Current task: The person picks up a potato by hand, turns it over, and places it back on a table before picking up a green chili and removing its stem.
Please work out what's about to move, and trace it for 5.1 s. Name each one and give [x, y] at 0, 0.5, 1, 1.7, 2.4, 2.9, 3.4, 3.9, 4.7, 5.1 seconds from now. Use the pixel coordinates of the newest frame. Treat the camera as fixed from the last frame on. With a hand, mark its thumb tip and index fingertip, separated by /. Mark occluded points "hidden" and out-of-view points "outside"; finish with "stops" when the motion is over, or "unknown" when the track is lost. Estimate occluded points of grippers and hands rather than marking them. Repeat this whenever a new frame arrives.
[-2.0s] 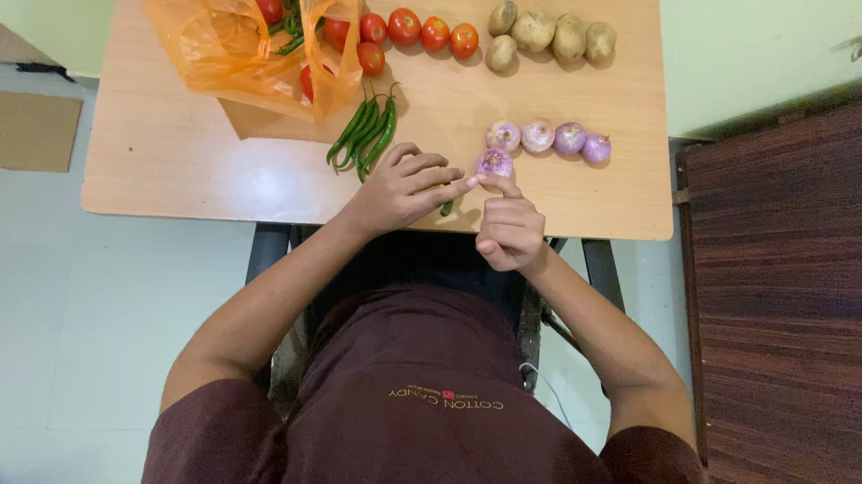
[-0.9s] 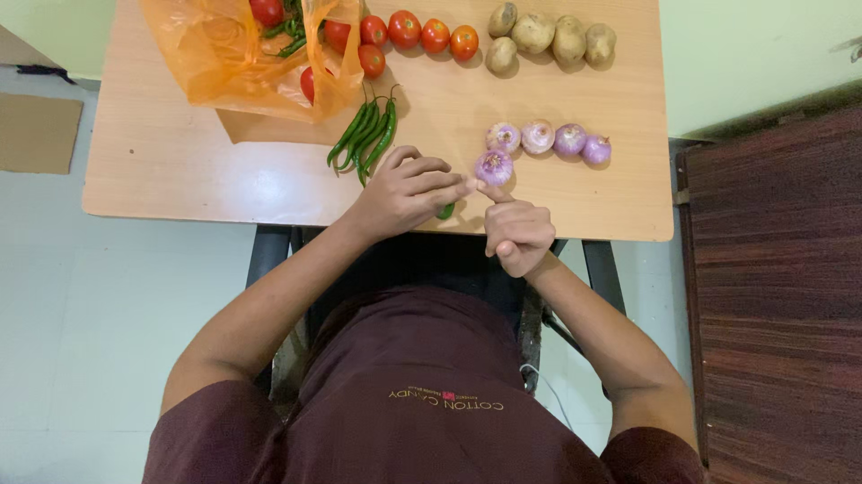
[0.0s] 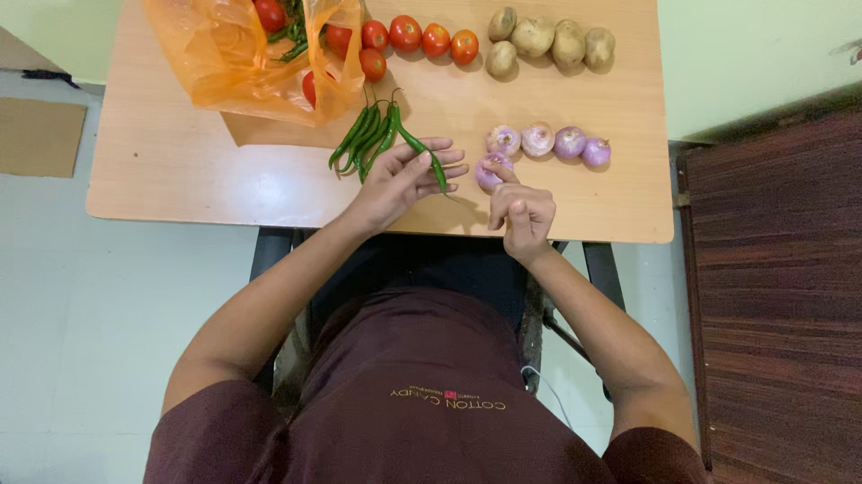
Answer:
long green chili: [426, 152] [424, 148] [421, 153] [422, 154] [419, 161] [428, 162] [426, 174] [431, 175] [442, 164] [441, 170]
left hand: [422, 155]/[447, 142] [416, 146]/[442, 136] [438, 169]/[444, 161] [438, 169]/[442, 154] [435, 170]/[439, 162] [443, 181]/[449, 173] [423, 155]/[430, 151] [424, 158]/[430, 159] [441, 181]/[445, 171] [451, 190]/[461, 187]
right hand: [521, 199]/[498, 225] [504, 201]/[488, 222] [449, 195]/[453, 188] [455, 189]/[447, 197] [463, 185]/[454, 203] [449, 196]/[451, 204] [454, 200]/[447, 215] [466, 186]/[459, 209] [451, 201]/[454, 208] [452, 203]/[451, 203]

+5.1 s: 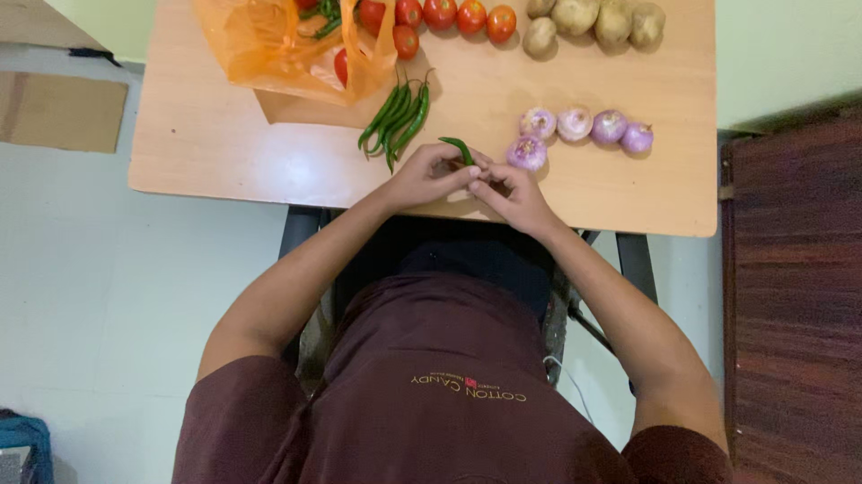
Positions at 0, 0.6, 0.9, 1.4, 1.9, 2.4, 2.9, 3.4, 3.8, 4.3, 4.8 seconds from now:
long green chili: [465, 152] [456, 149] [463, 147] [451, 147] [451, 153] [454, 150] [469, 134] [458, 135] [438, 148] [437, 133] [446, 146]
left hand: [474, 172]/[484, 169] [437, 119]/[447, 112] [475, 171]/[483, 165] [431, 113]/[444, 113] [468, 175]/[479, 162] [429, 116]/[445, 120] [453, 137]/[462, 119] [467, 161]/[480, 152] [472, 169]/[477, 159] [457, 142]/[461, 131] [471, 173]/[484, 162]
right hand: [474, 186]/[472, 186] [480, 176]/[476, 193] [481, 173]/[475, 187] [484, 169]/[481, 192] [492, 166]/[481, 189] [492, 165]/[483, 188] [488, 170]/[482, 180] [480, 177]/[472, 169] [478, 175]/[472, 184] [484, 172]/[481, 188] [474, 186]/[466, 187]

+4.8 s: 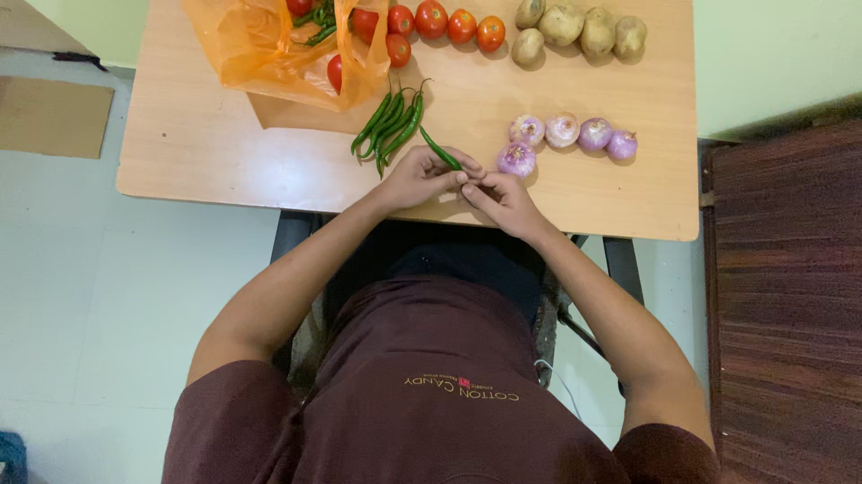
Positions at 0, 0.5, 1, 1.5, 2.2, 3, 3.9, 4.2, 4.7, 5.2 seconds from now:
long green chili: [440, 152] [453, 152] [450, 151] [474, 177] [490, 160] [448, 145] [443, 150] [444, 155] [444, 148] [449, 149]
left hand: [465, 178]/[477, 168] [441, 137]/[452, 137] [439, 135]/[448, 129] [458, 172]/[462, 166] [445, 141]/[455, 139] [451, 151]/[454, 142] [433, 132]/[454, 147] [441, 139]/[455, 147] [462, 166]/[471, 168] [429, 127]/[447, 125]
right hand: [468, 191]/[460, 192] [465, 190]/[469, 195] [482, 178]/[481, 175] [477, 187]/[479, 168] [493, 173]/[493, 161] [475, 178]/[470, 164] [468, 184]/[466, 170] [453, 200]/[459, 191] [464, 188]/[469, 196] [481, 172]/[471, 192]

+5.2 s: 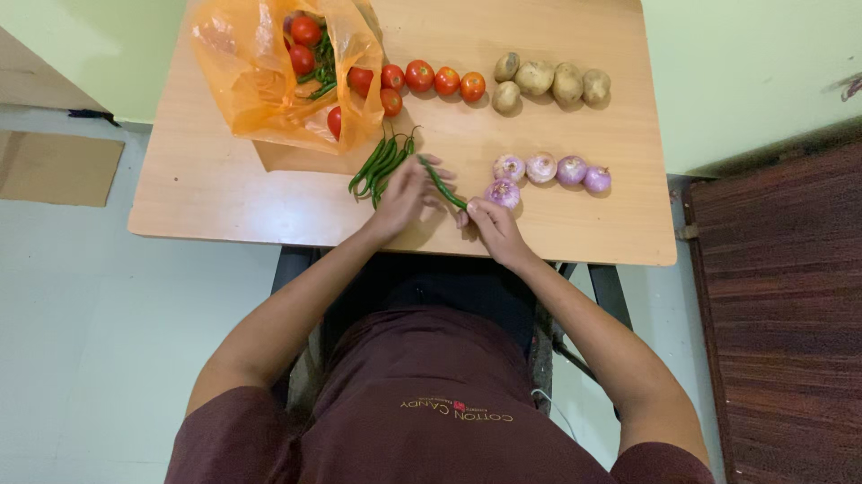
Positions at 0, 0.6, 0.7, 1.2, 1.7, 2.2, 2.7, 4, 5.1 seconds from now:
long green chili: [440, 186] [438, 188] [436, 187] [446, 171] [433, 185] [432, 190] [438, 185] [434, 181] [428, 166]
left hand: [421, 167]/[438, 165] [432, 177]/[440, 173] [427, 171]/[433, 168] [454, 203]/[465, 198] [418, 164]/[428, 160] [453, 219]/[463, 210] [430, 178]/[435, 174] [447, 196]/[450, 184] [431, 192]/[422, 184]
right hand: [471, 205]/[463, 224] [464, 212]/[462, 231] [464, 212]/[463, 231] [463, 209]/[456, 220] [463, 209]/[462, 231] [468, 208]/[458, 231] [477, 196]/[470, 218] [463, 211]/[460, 219] [458, 221]/[442, 223]

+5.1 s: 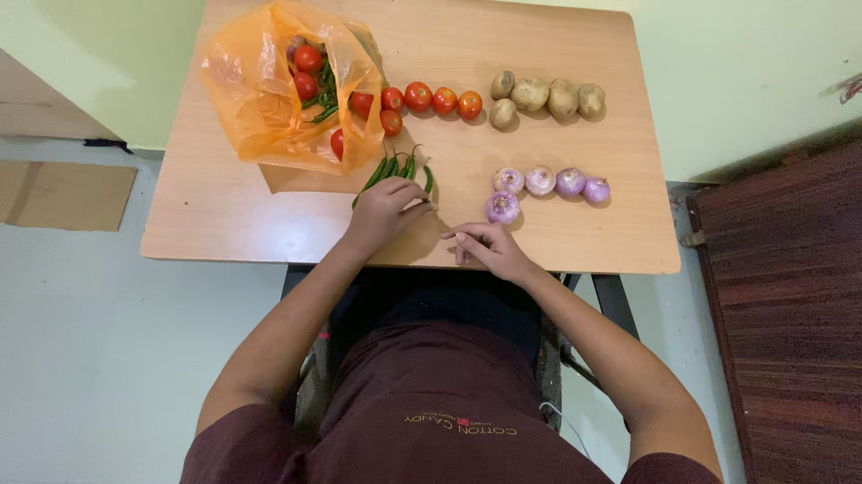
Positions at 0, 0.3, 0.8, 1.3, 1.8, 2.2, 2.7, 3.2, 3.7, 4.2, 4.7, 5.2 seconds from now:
small curved green chili: hidden hidden hidden hidden hidden hidden hidden hidden [294, 59] [352, 107] [453, 207] [460, 205]
left hand: [432, 207]/[422, 200] [421, 208]/[414, 204] [408, 195]/[403, 189] [426, 215]/[441, 191] outside/[557, 475] [357, 189]/[352, 168] [323, 88]/[314, 83] [313, 108]/[313, 102] [277, 49]/[267, 34] [317, 52]/[313, 41] [470, 182]/[481, 177] [476, 174]/[478, 139]
right hand: [459, 235]/[443, 238] [457, 238]/[445, 243] [456, 243]/[449, 247] [453, 242]/[449, 244] [455, 239]/[453, 241] [453, 243]/[450, 245] [451, 244]/[448, 247] [451, 245]/[449, 248] [451, 247]/[449, 250] [454, 246]/[451, 248] [497, 227]/[466, 212] [471, 229]/[469, 230]

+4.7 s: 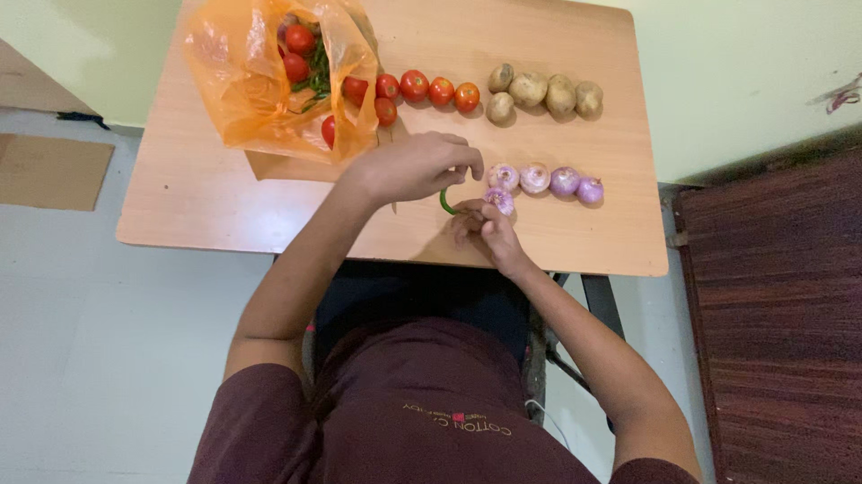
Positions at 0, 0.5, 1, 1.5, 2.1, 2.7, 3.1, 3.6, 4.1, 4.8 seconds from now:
small curved green chili: [444, 203] [451, 201] [448, 193] [437, 199] [438, 206] [454, 202] [455, 209] [464, 202] [443, 184] [438, 184]
left hand: [463, 179]/[475, 174] [469, 171]/[472, 134] [460, 224]/[460, 202] [439, 197]/[443, 187] [448, 213]/[455, 201] [439, 197]/[442, 189] [442, 202]/[446, 193] [436, 197]/[439, 182] [445, 204]/[454, 207] [446, 210]/[454, 207]
right hand: [489, 225]/[457, 208] [461, 225]/[459, 226] [459, 219]/[456, 223] [459, 221]/[461, 226] [456, 225]/[451, 234] [461, 222]/[456, 226] [453, 230]/[451, 224] [461, 223]/[458, 220] stops

